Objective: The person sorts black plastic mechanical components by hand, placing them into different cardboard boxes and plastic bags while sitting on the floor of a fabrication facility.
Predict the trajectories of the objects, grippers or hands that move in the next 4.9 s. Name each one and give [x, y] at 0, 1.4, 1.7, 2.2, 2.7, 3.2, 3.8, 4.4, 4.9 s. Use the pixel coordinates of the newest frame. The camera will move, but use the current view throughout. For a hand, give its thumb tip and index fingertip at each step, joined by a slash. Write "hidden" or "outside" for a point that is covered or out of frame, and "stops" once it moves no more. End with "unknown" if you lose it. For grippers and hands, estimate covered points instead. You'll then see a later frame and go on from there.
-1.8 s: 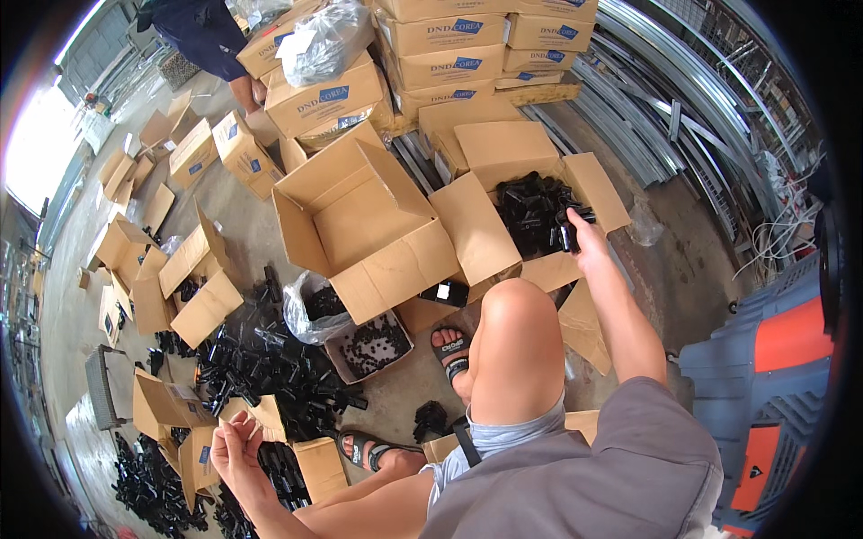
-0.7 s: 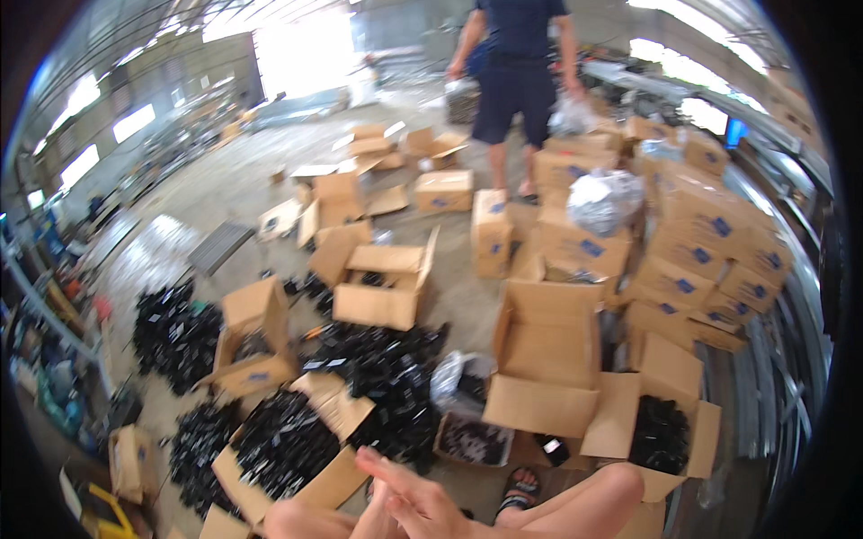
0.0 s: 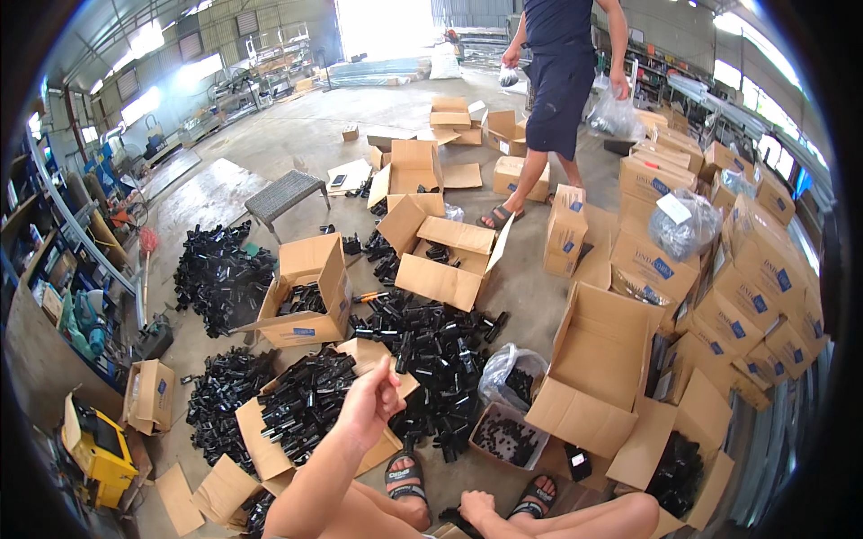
flat cardboard divider sheet: [600, 361] [600, 361] [600, 361] [600, 361] [588, 361] [725, 368] hidden hidden hidden
left hand: [382, 359]/[393, 383] [437, 467]/[435, 456] [454, 470]/[456, 453] [465, 488]/[477, 465] [461, 496]/[475, 472] [470, 506]/[486, 479] [440, 424]/[445, 397] [453, 478]/[464, 450] [473, 481]/[483, 452]
right hand: [459, 508]/[468, 500] [486, 399]/[484, 401] [564, 387]/[561, 388] [628, 383]/[635, 391] [630, 364]/[635, 365] [741, 409]/[731, 418] [630, 381]/[629, 378] [564, 423]/[571, 415] [616, 379]/[627, 387]

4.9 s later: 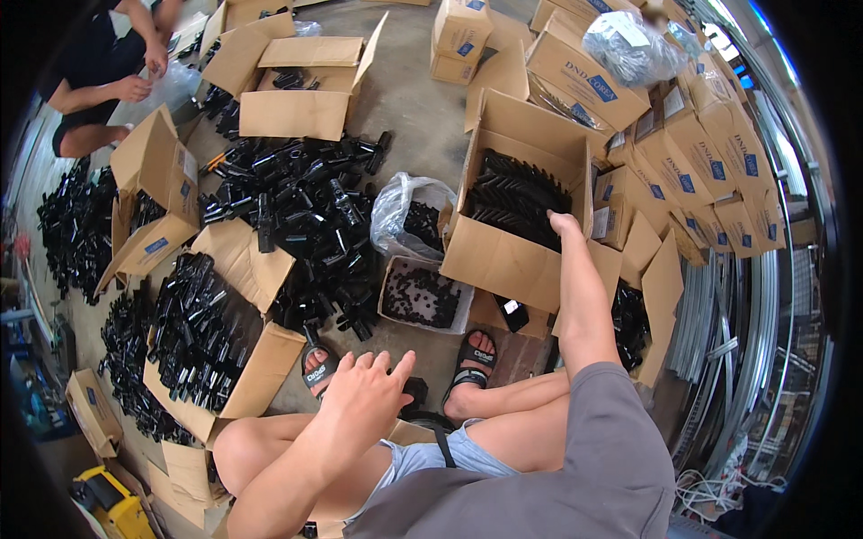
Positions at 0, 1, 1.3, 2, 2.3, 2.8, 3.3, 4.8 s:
bunch of nested black joint halves: [515, 216] [522, 217] [522, 216] [548, 203] [547, 235] [437, 401] [430, 372] [431, 411]
left hand: [407, 400]/[407, 356] [426, 407]/[432, 361] [423, 408]/[430, 361] [423, 414]/[430, 364] [410, 417]/[416, 362] [375, 418]/[379, 358] [397, 418]/[394, 356] [372, 362]/[369, 362]
right hand: [548, 210]/[561, 219] [541, 229]/[565, 232] [541, 231]/[563, 229] [555, 199]/[570, 200] [550, 204]/[549, 198] [439, 378]/[444, 360] [426, 352]/[443, 342] [424, 358]/[437, 356]

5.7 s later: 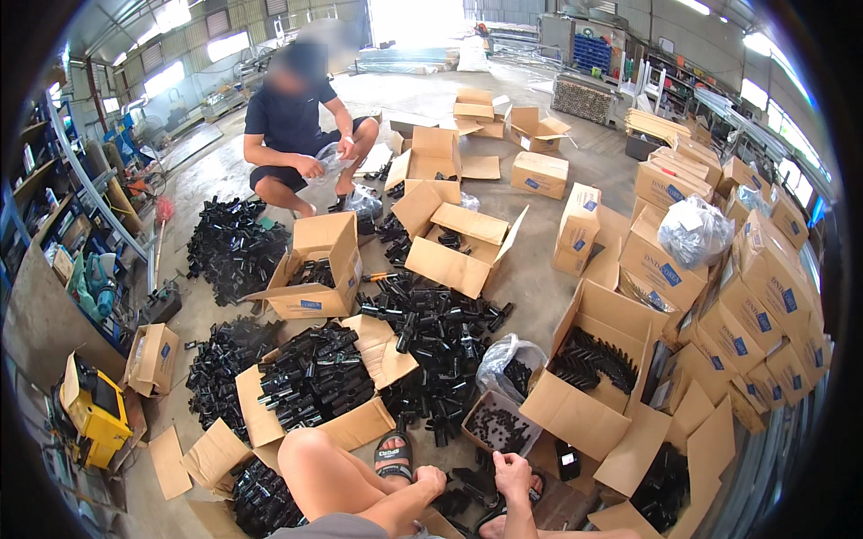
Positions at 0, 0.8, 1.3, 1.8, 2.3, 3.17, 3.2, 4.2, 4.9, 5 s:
black T-shaped joint half: hidden [462, 393] [466, 375] [465, 402] [465, 403] [471, 363] [472, 373] [464, 359] [472, 376] [471, 371]
black T-shaped joint half: [510, 461] [508, 446] [506, 361] [491, 356] [487, 362] [478, 354] [479, 363] [471, 356] [480, 369] [484, 364]
left hand: [436, 481]/[436, 481] [459, 399]/[468, 383] [473, 389]/[475, 398] [476, 409]/[476, 410] [473, 426]/[469, 406] [476, 403]/[463, 381] [479, 409]/[463, 384] [444, 388]/[454, 372] [444, 391]/[462, 369] [453, 379]/[463, 341]
right hand: [497, 452]/[502, 460] [530, 418]/[517, 420] [513, 346]/[514, 354] [483, 346]/[488, 358] [476, 344]/[484, 356] [484, 368]/[480, 368] [485, 371]/[482, 371] [475, 372]/[472, 363] [476, 375]/[469, 376] [479, 371]/[472, 372]

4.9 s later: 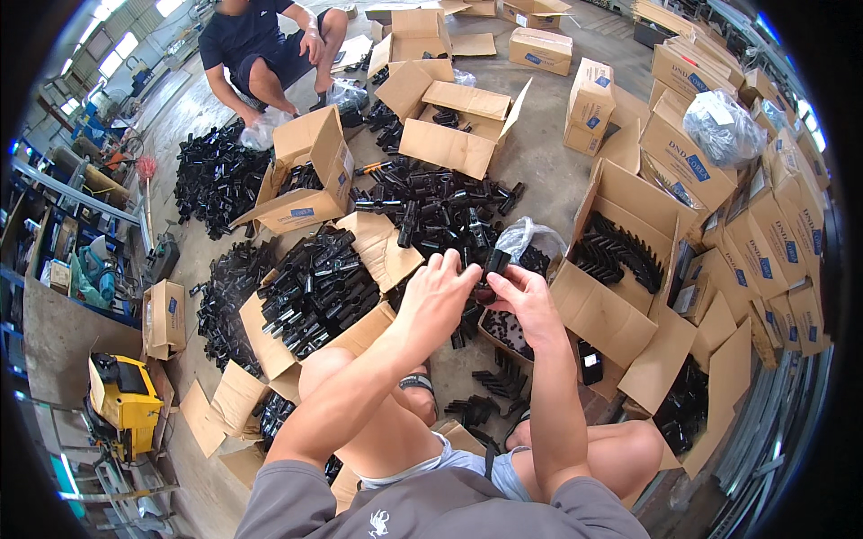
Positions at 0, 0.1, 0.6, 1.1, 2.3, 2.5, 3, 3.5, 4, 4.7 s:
black T-shaped joint half: [487, 275] [485, 270] [478, 259] [473, 256] [463, 265] [457, 268] [440, 266] [436, 252] [434, 249] [416, 228]
black T-shaped joint half: [496, 267] [500, 261] [500, 258] [496, 260] [483, 271] [478, 271] [462, 267] [454, 249] [449, 245] [436, 219]
left hand: [455, 296]/[474, 267] [464, 281]/[472, 234] [477, 254]/[461, 218] [471, 250]/[459, 217] [452, 251]/[450, 232] [452, 261]/[448, 234] [436, 261]/[430, 232] [423, 242]/[418, 221] [423, 242]/[420, 221] [388, 214]/[399, 206]
right hand: [492, 275]/[484, 275] [495, 270]/[487, 270] [500, 264]/[493, 252] [492, 267]/[490, 259] [479, 282]/[477, 268] [476, 279]/[473, 268] [456, 279]/[459, 264] [534, 265]/[538, 265] [527, 266]/[525, 261] [505, 245]/[510, 237]

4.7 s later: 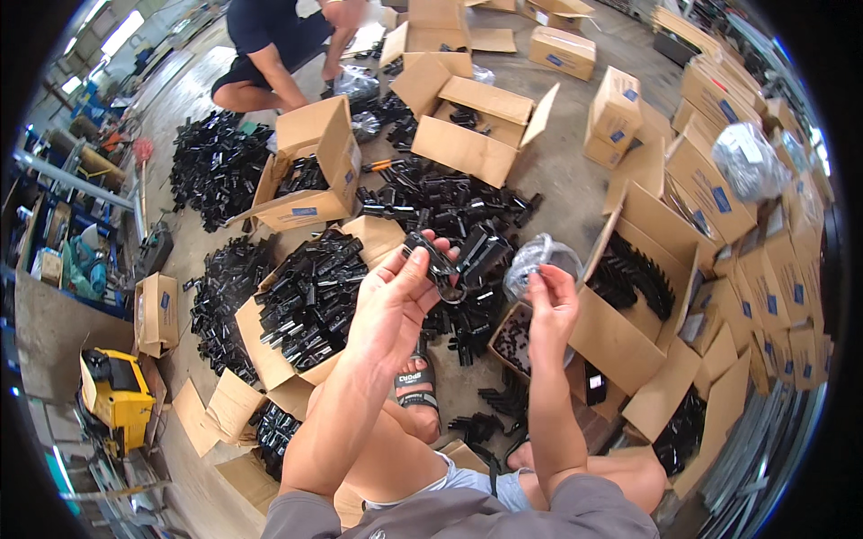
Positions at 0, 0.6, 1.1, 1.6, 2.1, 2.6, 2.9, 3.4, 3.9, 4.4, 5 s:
black T-shaped joint half: [452, 265] [488, 292] [508, 319] [516, 331] [511, 340] [519, 332] [505, 322] [490, 298] [497, 296] [491, 290] [516, 290]
black T-shaped joint half: [475, 257] [512, 289] [536, 323] [541, 336] [527, 329] [528, 310] [505, 300] [491, 275] [494, 272] [494, 272] [526, 282]
small black bolt: [537, 269] [522, 311] [525, 332] hidden hidden hidden hidden hidden hidden hidden hidden
small black nut: hidden hidden hidden hidden hidden hidden hidden hidden [533, 338] [545, 290] [528, 298]
left hand: [421, 248]/[431, 236] [456, 276]/[467, 252] [490, 314]/[487, 262] [510, 355]/[517, 297] [499, 325]/[516, 316] [504, 314]/[513, 306] [484, 304]/[497, 300] [471, 284]/[474, 283] [477, 288]/[470, 277] [483, 292]/[470, 273] [516, 305]/[504, 283]
right hand: [535, 276]/[540, 268] [522, 320]/[533, 307] [540, 335]/[546, 321] [555, 358]/[546, 342] [527, 336]/[523, 324] [533, 314]/[535, 290] [561, 303]/[550, 306] [537, 343]/[536, 343] [535, 340]/[533, 335] [551, 297]/[563, 270] [528, 306]/[534, 292]

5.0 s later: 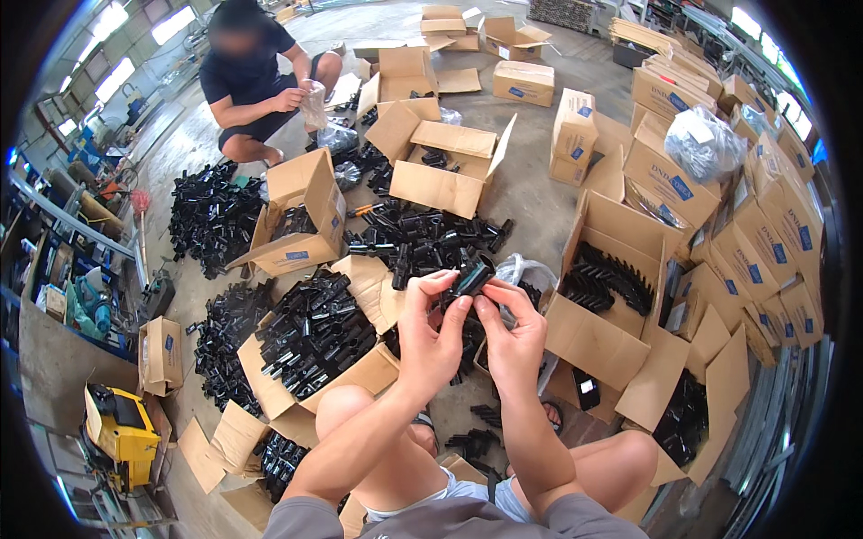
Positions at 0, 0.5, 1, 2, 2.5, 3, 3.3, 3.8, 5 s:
black T-shaped joint half: [462, 287] [477, 291] [472, 292] [480, 295] [473, 289] [490, 309] [489, 314] [488, 323] [470, 316]
black T-shaped joint half: [471, 279] [486, 281] [481, 282] [490, 286] [483, 281] [504, 303] [501, 308] [502, 318] [484, 314]
small black nut: [477, 295] [497, 296] [491, 300] [498, 305] [491, 300] hidden hidden hidden hidden
left hand: [465, 299]/[452, 282] [478, 305]/[465, 286] [473, 304]/[459, 285] [480, 309]/[467, 291] [473, 304]/[459, 286] [489, 324]/[483, 299] [485, 332]/[479, 302] [487, 341]/[485, 313] [461, 344]/[462, 328]
right hand: [479, 301]/[482, 289] [495, 299]/[492, 295] [491, 304]/[490, 298] [506, 306]/[505, 294] [488, 307]/[492, 298] [501, 317]/[511, 281] [503, 324]/[512, 294] [506, 325]/[509, 302] [488, 322]/[492, 315]

